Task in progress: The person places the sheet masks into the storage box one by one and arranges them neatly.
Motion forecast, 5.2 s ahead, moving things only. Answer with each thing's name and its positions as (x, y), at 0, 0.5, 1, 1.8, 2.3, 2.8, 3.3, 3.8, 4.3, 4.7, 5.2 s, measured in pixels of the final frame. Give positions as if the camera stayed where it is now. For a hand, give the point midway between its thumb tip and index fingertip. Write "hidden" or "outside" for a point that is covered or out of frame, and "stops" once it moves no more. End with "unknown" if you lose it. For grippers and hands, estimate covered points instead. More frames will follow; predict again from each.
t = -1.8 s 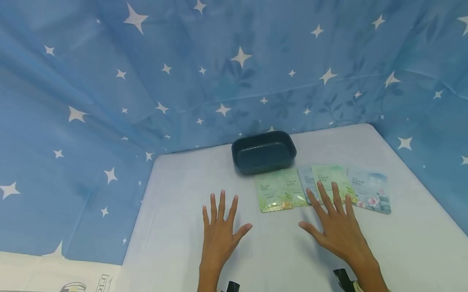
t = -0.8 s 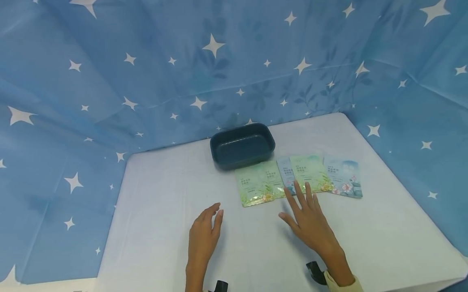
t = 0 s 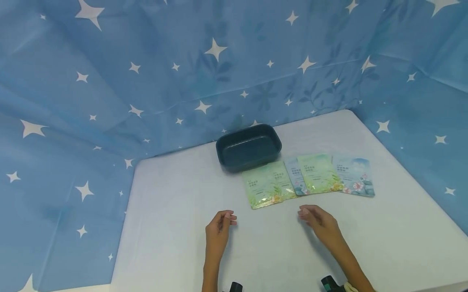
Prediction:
left hand: (235, 214) (231, 206) (232, 187) (233, 168) (223, 165) (227, 163) stops
right hand: (305, 209) (320, 201) (327, 201) (329, 203) (331, 204) (337, 200) (348, 196) (358, 187) (368, 179) (376, 179) (376, 184)

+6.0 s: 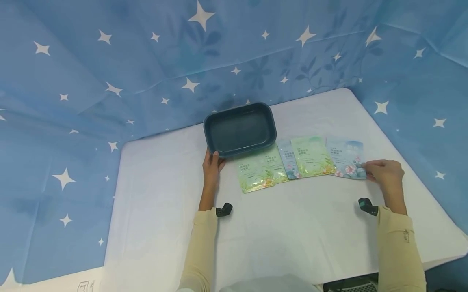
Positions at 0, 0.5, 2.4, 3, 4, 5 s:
blue floral sheet mask packet: (345, 158) (346, 158) hidden (354, 138) (282, 131) (251, 136)

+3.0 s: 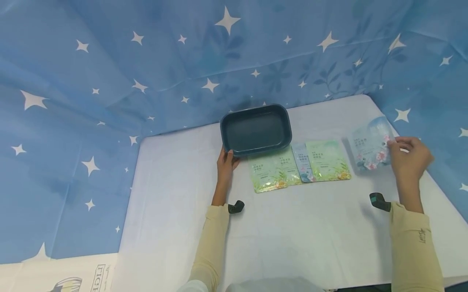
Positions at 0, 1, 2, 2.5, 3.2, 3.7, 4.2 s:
blue floral sheet mask packet: (372, 144) (299, 133) (267, 137) (258, 136) (253, 138) stops
right hand: (399, 139) (316, 121) (274, 122) (264, 120) (255, 122) (264, 122) (269, 130)

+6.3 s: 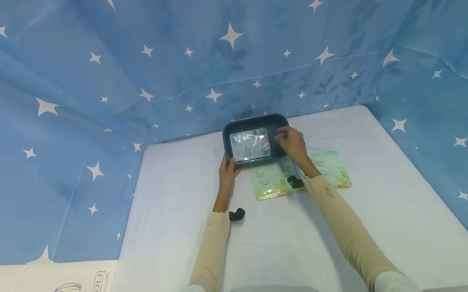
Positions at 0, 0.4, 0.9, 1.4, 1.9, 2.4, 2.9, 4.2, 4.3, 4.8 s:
right hand: (282, 134) (306, 132) (322, 142) (332, 150) (340, 155) (345, 161) (349, 163) (348, 166) (348, 167) (352, 165)

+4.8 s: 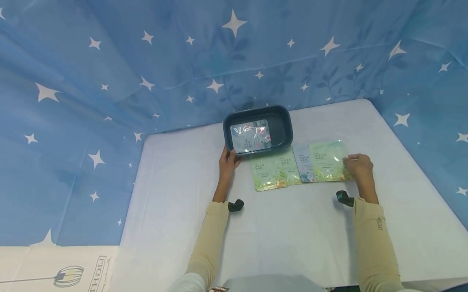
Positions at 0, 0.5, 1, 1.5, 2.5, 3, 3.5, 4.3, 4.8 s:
blue floral sheet mask packet: (251, 137) (251, 137) (250, 136) (250, 136) (250, 137) (249, 137) (242, 138) (246, 128) (246, 128)
green floral sheet mask packet: (330, 161) (330, 161) (329, 157) (322, 153) (294, 140) (279, 138) (268, 138) (254, 139) (251, 140)
right hand: (352, 159) (350, 159) (346, 152) (336, 145) (303, 129) (287, 128) (272, 127) (256, 132) (254, 132)

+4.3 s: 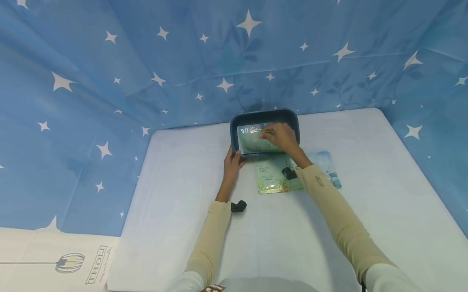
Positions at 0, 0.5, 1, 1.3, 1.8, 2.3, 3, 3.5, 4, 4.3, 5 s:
right hand: (263, 134) (261, 134) (267, 132) (275, 132) (278, 130) (275, 133) (274, 135) (276, 137) (287, 135) (297, 133) (314, 139)

